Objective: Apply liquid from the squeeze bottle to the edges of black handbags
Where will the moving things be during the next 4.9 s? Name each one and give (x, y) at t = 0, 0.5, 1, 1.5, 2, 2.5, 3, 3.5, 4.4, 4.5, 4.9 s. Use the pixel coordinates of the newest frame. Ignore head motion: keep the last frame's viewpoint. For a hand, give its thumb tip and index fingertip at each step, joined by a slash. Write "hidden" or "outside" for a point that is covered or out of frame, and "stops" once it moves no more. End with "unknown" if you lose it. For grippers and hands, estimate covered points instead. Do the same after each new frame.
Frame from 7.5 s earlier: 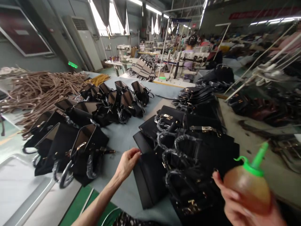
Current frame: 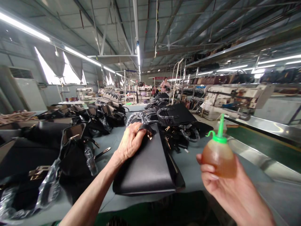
squeeze bottle with green nozzle: (219, 157) (199, 150) (186, 147) (193, 159) (207, 137) (221, 156) (209, 171) (208, 164) (181, 121) (180, 121) (184, 117)
black handbag with plastic-wrapped handles: (148, 164) (149, 154) (150, 168) (148, 176) (156, 166) (152, 143) hidden hidden (156, 148) (157, 149) (158, 144)
left hand: (145, 128)/(145, 136) (144, 144)/(138, 148) (138, 179)/(139, 183) (149, 193)/(150, 194) (162, 165)/(156, 166) (143, 120)/(141, 122) unknown
right hand: (222, 155)/(204, 148) (204, 147)/(191, 143) (191, 143)/(180, 143) (196, 154)/(187, 151) (213, 131)/(196, 129) (228, 147)/(208, 148) (216, 161)/(195, 159) (219, 156)/(192, 151) (195, 116)/(177, 114) (194, 116)/(177, 114) (198, 111)/(184, 108)

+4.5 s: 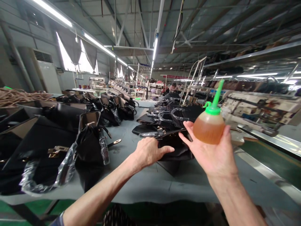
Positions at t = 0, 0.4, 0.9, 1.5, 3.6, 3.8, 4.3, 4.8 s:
squeeze bottle with green nozzle: (209, 127) (215, 122) (209, 110) (205, 110) (197, 127) (184, 124) (174, 126) (168, 124)
black handbag with plastic-wrapped handles: (172, 151) (173, 146) (175, 145) (180, 146) (161, 160) (161, 169) (160, 173) (157, 177)
left hand: (173, 146)/(158, 150) (153, 135)/(160, 132) (143, 132)/(153, 124) (156, 166)/(165, 145) unknown
right hand: (231, 124)/(205, 118) (237, 118)/(215, 113) (226, 105)/(211, 103) (221, 104)/(205, 103) (208, 117)/(188, 121) (192, 114)/(179, 117) (178, 115)/(170, 117) (172, 114)/(165, 117)

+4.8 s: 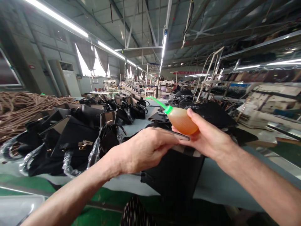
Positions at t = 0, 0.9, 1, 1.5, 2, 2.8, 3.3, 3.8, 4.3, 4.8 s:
squeeze bottle with green nozzle: (182, 121) (184, 123) (184, 124) (196, 124) (228, 176) (258, 193) (245, 185) (245, 186) (244, 186) (244, 191)
black handbag with plastic-wrapped handles: (173, 169) (169, 169) (169, 168) (172, 165) (160, 186) (150, 209) (151, 210) stops
left hand: (170, 144)/(180, 154) (161, 145)/(150, 140) (163, 144)/(151, 138) (156, 137)/(156, 136) (172, 142)/(168, 144) (177, 172)/(173, 173) (177, 173)/(172, 174) (177, 173)/(173, 175) (177, 172)/(174, 174) (177, 173)/(171, 173)
right hand: (186, 111)/(178, 115) (191, 112)/(180, 115) (192, 112)/(181, 115) (206, 112)/(192, 115) (236, 158)/(210, 160) (256, 195)/(259, 178) (245, 189)/(246, 172) (243, 191)/(245, 173) (241, 191)/(243, 172) (243, 197)/(241, 175)

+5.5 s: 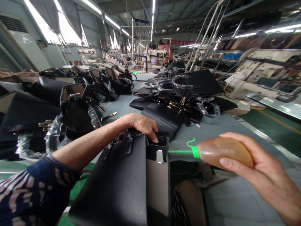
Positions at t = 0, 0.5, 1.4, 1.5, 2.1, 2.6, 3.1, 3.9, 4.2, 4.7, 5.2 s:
squeeze bottle with green nozzle: (222, 154) (217, 151) (223, 166) (224, 167) (229, 178) (233, 188) (230, 165) (238, 169) (236, 161) (231, 155) (228, 160)
black handbag with plastic-wrapped handles: (129, 178) (130, 178) (131, 181) (131, 181) (132, 182) (136, 169) (147, 150) (147, 144) (151, 138) (151, 138) (153, 136)
left hand: (157, 143)/(153, 143) (157, 143)/(151, 144) (157, 144)/(153, 144) (157, 143)/(153, 144) (157, 143)/(152, 143) (159, 133)/(154, 133) (163, 118)/(156, 119) (173, 109)/(162, 109) (171, 108)/(164, 107) stops
right hand: (219, 156)/(221, 139) (214, 153)/(217, 137) (219, 167)/(219, 148) (220, 169)/(219, 150) (225, 181)/(222, 159) (233, 191)/(225, 165) (229, 164)/(229, 150) (235, 172)/(234, 151) (235, 163)/(237, 147) (230, 160)/(233, 141) (225, 163)/(229, 147)

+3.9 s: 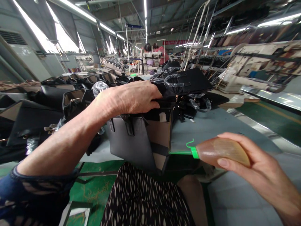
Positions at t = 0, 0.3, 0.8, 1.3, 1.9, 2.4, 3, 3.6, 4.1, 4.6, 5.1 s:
squeeze bottle with green nozzle: (220, 153) (220, 147) (215, 142) (214, 147) (216, 147) (217, 153) (216, 160) (214, 166) (210, 175) (207, 181) (203, 188)
black handbag with plastic-wrapped handles: (140, 137) (143, 132) (144, 132) (145, 130) (149, 126) (149, 127) (144, 130) (135, 136) (131, 151) (132, 156) (132, 156)
left hand: (160, 105)/(152, 107) (159, 104)/(154, 105) (159, 105)/(155, 106) (158, 104)/(155, 105) (152, 104)/(157, 105) (151, 109)/(154, 109) (144, 119)/(147, 114) (137, 144)/(154, 125) (131, 162)/(153, 139) (132, 162)/(156, 140) (132, 162)/(149, 138)
right hand: (216, 156)/(218, 139) (218, 149)/(221, 136) (214, 146)/(217, 130) (211, 149)/(215, 136) (213, 147)/(218, 136) (214, 154)/(218, 140) (213, 162)/(216, 148) (212, 166)/(214, 154) (209, 173)/(209, 160) unknown

